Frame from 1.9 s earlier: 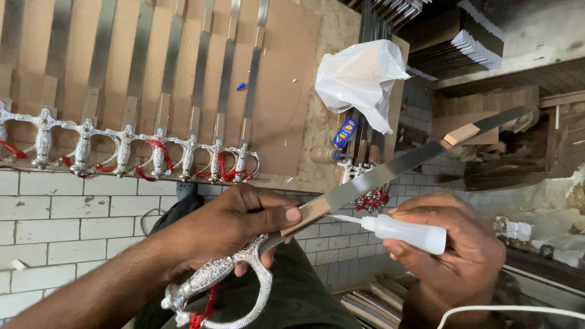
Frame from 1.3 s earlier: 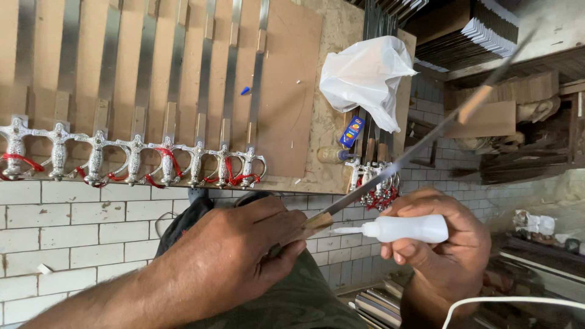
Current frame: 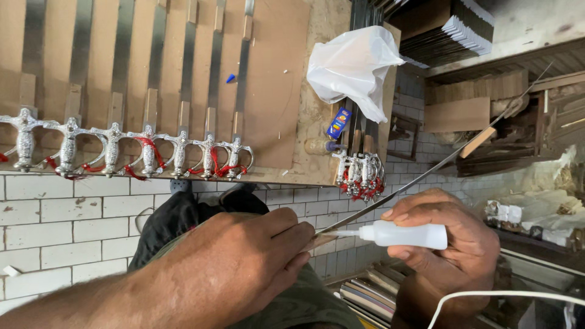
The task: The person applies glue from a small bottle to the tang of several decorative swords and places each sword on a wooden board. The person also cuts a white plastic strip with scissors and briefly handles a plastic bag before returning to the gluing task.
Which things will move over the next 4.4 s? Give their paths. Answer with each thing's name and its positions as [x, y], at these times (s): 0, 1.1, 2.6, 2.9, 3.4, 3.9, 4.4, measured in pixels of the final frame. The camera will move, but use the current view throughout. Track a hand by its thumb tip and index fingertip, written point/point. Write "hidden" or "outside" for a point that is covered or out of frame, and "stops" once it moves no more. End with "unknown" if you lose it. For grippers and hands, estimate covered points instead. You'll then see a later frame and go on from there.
small white glue bottle: [404, 236] [404, 234] [377, 179] [333, 158] [280, 186] [367, 230] [363, 242]
sword with ornate silver hilt and red tassel: [393, 196] [383, 107] [333, 96] [293, 137] [222, 152] [188, 206] [215, 234]
left hand: [302, 266]/[305, 243] [303, 239]/[318, 178] [236, 198]/[244, 185] [156, 219]/[164, 206] [223, 164]/[225, 172] [227, 215]/[196, 220] [243, 244]/[213, 241]
right hand: [390, 248]/[403, 219] [404, 247]/[411, 224] [387, 192]/[376, 165] [342, 167]/[334, 144] [290, 196]/[276, 180] [362, 245]/[368, 217] [350, 256]/[363, 227]

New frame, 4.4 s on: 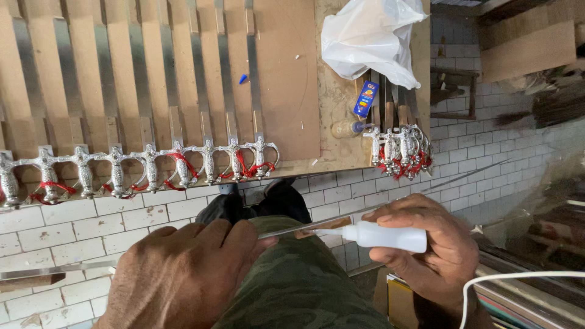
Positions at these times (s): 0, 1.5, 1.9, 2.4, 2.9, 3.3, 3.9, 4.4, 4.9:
small white glue bottle: [386, 237] [381, 199] [389, 239] [389, 243] [392, 236] [393, 239] [388, 245] [403, 240] [406, 241]
sword with ornate silver hilt and red tassel: [233, 241] [242, 248] [237, 259] [236, 256] [249, 247] [260, 250] [271, 254] [269, 250] [272, 242]
left hand: [261, 249]/[233, 248] [257, 240]/[261, 251] [265, 251]/[259, 251] [265, 244]/[256, 264] [277, 227]/[260, 264] [290, 218]/[270, 264] [297, 223]/[276, 267] [295, 225]/[273, 266] [285, 222]/[280, 256]
right hand: [373, 253]/[385, 219] [387, 207]/[385, 188] [376, 244]/[396, 222] [374, 247]/[399, 223] [378, 241]/[397, 217] [382, 247]/[394, 221] [374, 254]/[390, 228] [386, 244]/[404, 222] [390, 246]/[410, 223]

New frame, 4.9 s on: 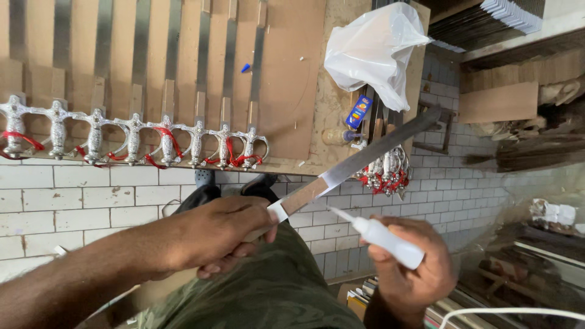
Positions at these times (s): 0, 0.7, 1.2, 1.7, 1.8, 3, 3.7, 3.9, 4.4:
small white glue bottle: [388, 241] [318, 245] [327, 237] [389, 231] [396, 233] [429, 213] [411, 225] [401, 233] [366, 232]
sword with ornate silver hilt and red tassel: [256, 228] [258, 220] [258, 206] [263, 78] [281, 67] [301, 57] stops
sword with ornate silver hilt and red tassel: [259, 46] [259, 46] [259, 46] [259, 46] [259, 46] [265, 43] [228, 203] [205, 210] [201, 216]
left hand: [275, 208]/[263, 242] [273, 211]/[286, 214] [272, 195]/[278, 206] [276, 44]/[281, 46] [291, 44]/[297, 44] [269, 48]/[270, 38] [300, 211]/[275, 182] [281, 214]/[250, 201] [277, 225]/[235, 222]
right hand: [373, 245]/[394, 225] [304, 247]/[319, 241] [313, 240]/[332, 228] [382, 232]/[396, 222] [391, 235]/[402, 224] [426, 214]/[429, 205] [416, 238]/[418, 208] [398, 246]/[407, 216] [353, 242]/[371, 212]

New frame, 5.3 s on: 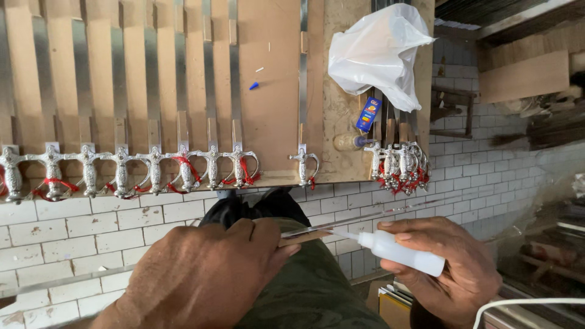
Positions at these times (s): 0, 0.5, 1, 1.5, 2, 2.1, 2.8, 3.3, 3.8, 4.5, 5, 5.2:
small white glue bottle: [402, 253] [427, 248] [386, 261] [378, 258] [373, 225] [374, 226] [374, 227] [388, 209] [349, 243] [324, 245] [368, 217] [381, 220]
sword with ornate silver hilt and red tassel: [224, 251] [218, 246] [223, 254] [222, 253] [239, 242] [247, 242] [255, 246] [251, 245] [256, 218] [249, 213] [196, 77] [232, 100]
left hand: [282, 254]/[247, 252] [274, 250]/[248, 241] [269, 253]/[255, 259] [258, 248]/[245, 263] [264, 206]/[264, 239] [271, 209]/[271, 245] [280, 212]/[278, 250] [280, 207]/[275, 245] [266, 213]/[274, 219] [266, 204]/[269, 206] [201, 23]/[201, 17] [234, 71]/[242, 63]
right hand: [383, 256]/[404, 232] [422, 260]/[436, 231] [366, 271]/[390, 242] [357, 267]/[385, 240] [368, 236]/[376, 208] [365, 239]/[375, 211] [360, 237]/[373, 214] [379, 215]/[391, 196] [330, 246]/[354, 230] [309, 244]/[328, 236] [363, 222]/[376, 205] [379, 227]/[390, 209]

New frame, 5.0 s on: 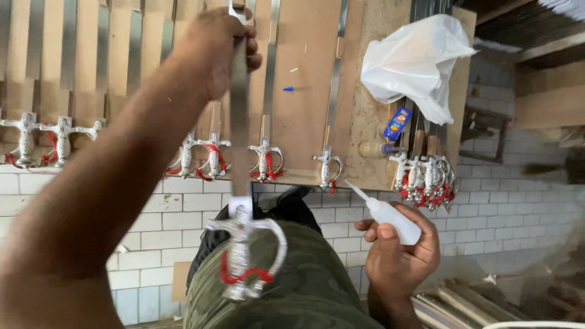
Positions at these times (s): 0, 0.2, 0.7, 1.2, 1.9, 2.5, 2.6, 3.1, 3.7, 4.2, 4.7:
small white glue bottle: [393, 220] [407, 226] [420, 238] [394, 229] [394, 237] [416, 226] [417, 221] [431, 231] [422, 244] [450, 229] [468, 214]
sword with ornate silver hilt and red tassel: [239, 69] [271, 91] [336, 88] [367, 107] [371, 110] [377, 102] [366, 112] [416, 145] [428, 166] [428, 172] [422, 155]
left hand: [250, 18]/[251, 12] [277, 64]/[285, 57] [279, 249]/[286, 210] [289, 260]/[295, 239] [281, 267]/[282, 234] [296, 266]/[301, 232] [297, 251]/[299, 224] [310, 226]/[338, 219] [337, 237]/[351, 250] [336, 241]/[336, 257] [338, 254]/[351, 230]
right hand: [389, 225]/[403, 210] [404, 232]/[417, 216] [424, 253]/[427, 225] [389, 250]/[396, 214] [385, 251]/[395, 218] [414, 240]/[417, 213] [420, 237]/[420, 209] [439, 250]/[442, 195] [420, 263]/[437, 198] [444, 244]/[472, 190] [477, 230]/[485, 178]

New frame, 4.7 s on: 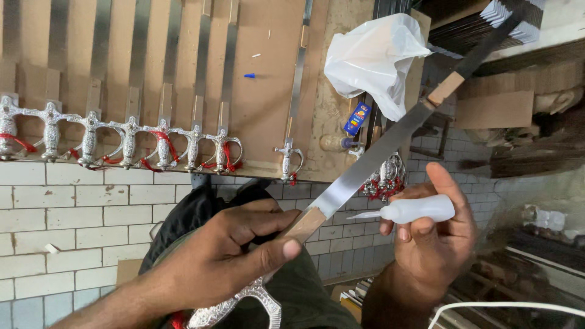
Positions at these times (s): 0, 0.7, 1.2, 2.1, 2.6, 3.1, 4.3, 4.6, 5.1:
small white glue bottle: [418, 209] [409, 211] [411, 222] [408, 212] [412, 204] [368, 265] [388, 230] [393, 226] [403, 216]
sword with ornate silver hilt and red tassel: [379, 152] [368, 135] [387, 158] [386, 173] [372, 140] [343, 83] [294, 50] [283, 55] [316, 68]
left hand: [295, 252]/[309, 226] [292, 238]/[307, 212] [297, 269]/[306, 234] [303, 281]/[314, 251] [290, 272]/[304, 218] [315, 249]/[309, 166] [285, 152]/[278, 113] [275, 138]/[267, 113] [308, 119]/[295, 94]
right hand: [426, 225]/[434, 175] [421, 227]/[421, 176] [421, 242]/[423, 202] [402, 229]/[421, 167] [413, 225]/[427, 180] [346, 270]/[391, 257] [386, 234]/[405, 221] [391, 231]/[405, 216] [404, 221]/[411, 203]

